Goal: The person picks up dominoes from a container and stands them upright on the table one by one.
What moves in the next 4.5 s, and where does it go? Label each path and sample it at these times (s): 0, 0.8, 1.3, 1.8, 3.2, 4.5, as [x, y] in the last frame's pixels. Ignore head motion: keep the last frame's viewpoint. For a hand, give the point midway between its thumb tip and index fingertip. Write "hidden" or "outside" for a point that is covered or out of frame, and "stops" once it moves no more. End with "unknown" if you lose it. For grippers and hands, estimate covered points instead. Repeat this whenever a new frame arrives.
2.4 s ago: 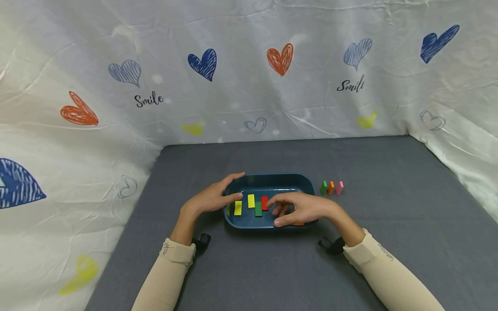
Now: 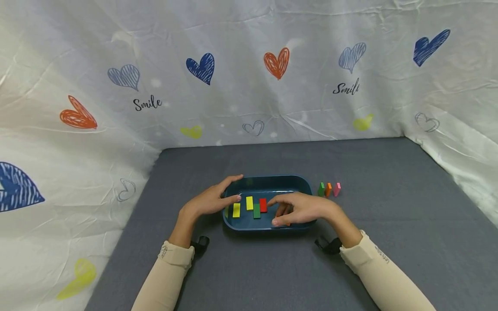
orange domino: hidden hidden hidden [275, 227] [284, 209] [347, 184]
right hand: [269, 216] [269, 226] [270, 228] [272, 224] [283, 213] [346, 184]

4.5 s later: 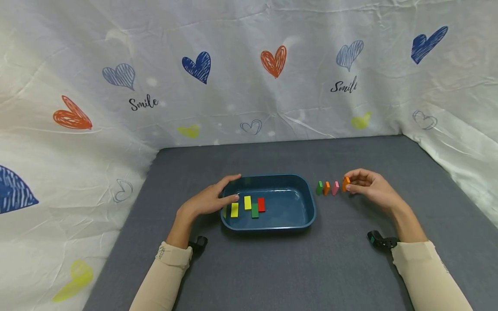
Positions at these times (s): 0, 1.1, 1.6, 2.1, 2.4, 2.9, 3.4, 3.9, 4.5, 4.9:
green domino: [254, 211] [254, 211] [254, 211] [254, 211] [254, 211] [254, 211] [254, 211] [258, 208] [262, 205] [262, 211]
right hand: [344, 183] [340, 185] [335, 167] [298, 173] [275, 183] [258, 198] [249, 209] [252, 213] [261, 203] [258, 208]

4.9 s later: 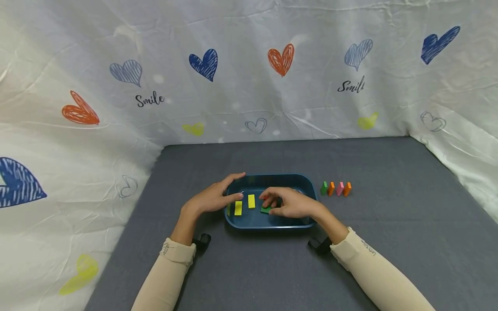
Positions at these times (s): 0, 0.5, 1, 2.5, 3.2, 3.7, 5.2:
green domino: [266, 210] [266, 210] [266, 222] [268, 225] [267, 224] [274, 220] [363, 178]
right hand: [263, 206] [262, 209] [261, 218] [262, 220] [265, 222] [271, 220] [360, 177]

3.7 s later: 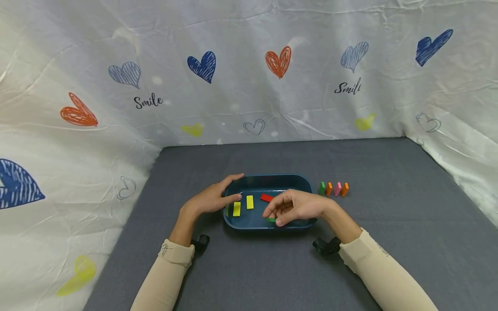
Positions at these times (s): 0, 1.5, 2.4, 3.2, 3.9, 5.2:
green domino: [272, 220] [360, 179] [353, 188] stops
right hand: [269, 221] [358, 177] [350, 187] [350, 187] [344, 172] [266, 193]

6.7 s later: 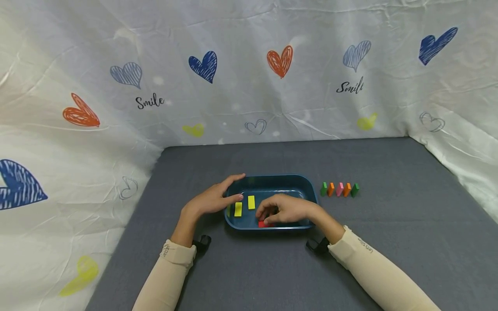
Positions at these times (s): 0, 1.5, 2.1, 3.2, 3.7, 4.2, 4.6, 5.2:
red domino: [265, 224] [270, 225] [266, 225] [314, 187] [361, 172] [369, 183] [367, 185] [363, 188]
right hand: [258, 222] [262, 220] [264, 223] [311, 189] [356, 173] [363, 179] [362, 185] [358, 189]

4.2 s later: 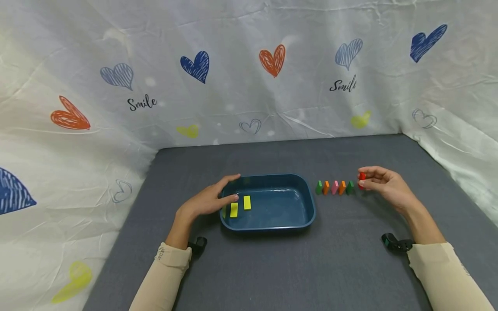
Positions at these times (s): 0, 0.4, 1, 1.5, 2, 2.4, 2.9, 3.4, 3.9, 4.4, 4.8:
red domino: [363, 181] [361, 183] [357, 186] stops
right hand: [357, 177] [357, 183] [353, 187] [353, 187] [353, 177] [335, 160] [282, 174] [253, 190] [237, 198] [231, 200] [231, 203]

